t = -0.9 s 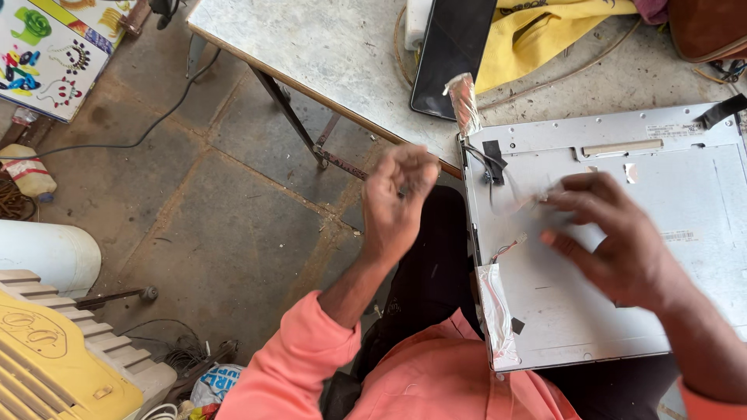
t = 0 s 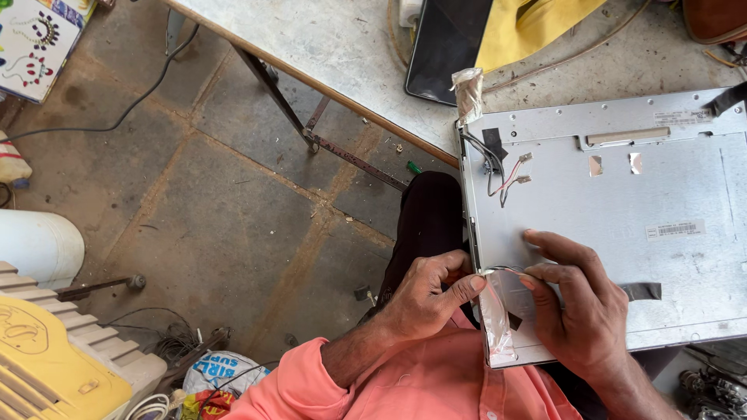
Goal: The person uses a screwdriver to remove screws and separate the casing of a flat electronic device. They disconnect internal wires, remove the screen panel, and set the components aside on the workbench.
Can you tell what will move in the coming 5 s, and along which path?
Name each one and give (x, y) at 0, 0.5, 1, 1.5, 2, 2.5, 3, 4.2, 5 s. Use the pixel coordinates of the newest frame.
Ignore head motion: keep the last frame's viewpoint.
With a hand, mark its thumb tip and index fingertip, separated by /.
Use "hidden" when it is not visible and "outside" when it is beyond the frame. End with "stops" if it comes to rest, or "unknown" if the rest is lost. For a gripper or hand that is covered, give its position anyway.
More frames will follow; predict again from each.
silver LCD screen panel: (613, 224) (614, 226) (630, 218) (640, 218) (643, 213) (666, 218) (662, 225) (658, 226) (615, 216)
strip of silver foil tape: (495, 315) (500, 318) (507, 319) (508, 325) (504, 323) (515, 315) (514, 334) hidden hidden
backlight wires with white connectors: (504, 270) (513, 287) (543, 316) (556, 294) (559, 284) (542, 251) stops
left hand: (485, 280)/(479, 284) (500, 316)/(491, 247) (509, 307)/(501, 249) (497, 292)/(496, 291) (468, 289)/(472, 293) (517, 320)/(516, 284) (509, 318)/(499, 305) (486, 227)/(490, 233) (460, 211)/(464, 211)
right hand: (525, 274)/(538, 273) (539, 287)/(548, 293) (577, 331)/(593, 335) (603, 292)/(606, 296) (605, 276)/(605, 284) (666, 294)/(645, 262) (622, 300)/(627, 277) (466, 302)/(488, 307) (519, 309)/(512, 321)

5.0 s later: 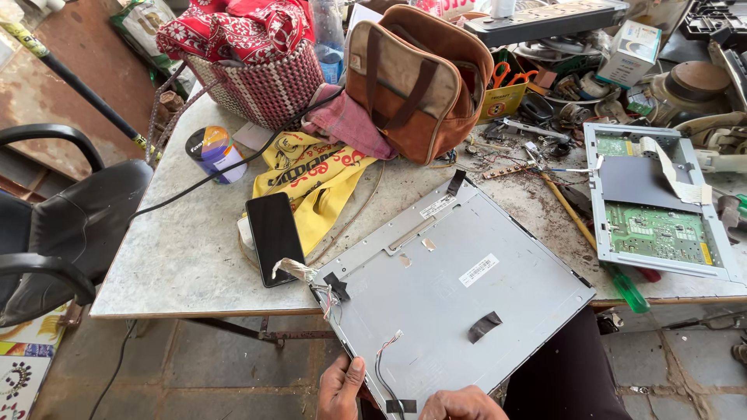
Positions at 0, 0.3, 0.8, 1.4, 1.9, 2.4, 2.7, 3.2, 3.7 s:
silver LCD screen panel: (451, 294) (450, 294) (448, 292) (441, 295) (439, 293) (442, 294) (438, 291) (437, 300) (435, 287)
strip of silver foil tape: hidden hidden hidden hidden hidden hidden hidden (484, 409) (489, 346)
left hand: (357, 355)/(369, 349) (358, 357)/(368, 346) (357, 362)/(360, 361) (374, 387)/(359, 357) (379, 395)/(350, 351) (385, 406)/(381, 390) (389, 399)/(380, 393) (388, 404)/(383, 389) (394, 384)/(396, 372)
right hand: (435, 413)/outside (437, 417)/outside (460, 412)/outside outside/(413, 418) outside outside (447, 418)/(445, 419) (473, 388)/(479, 378) (504, 337)/(494, 316)

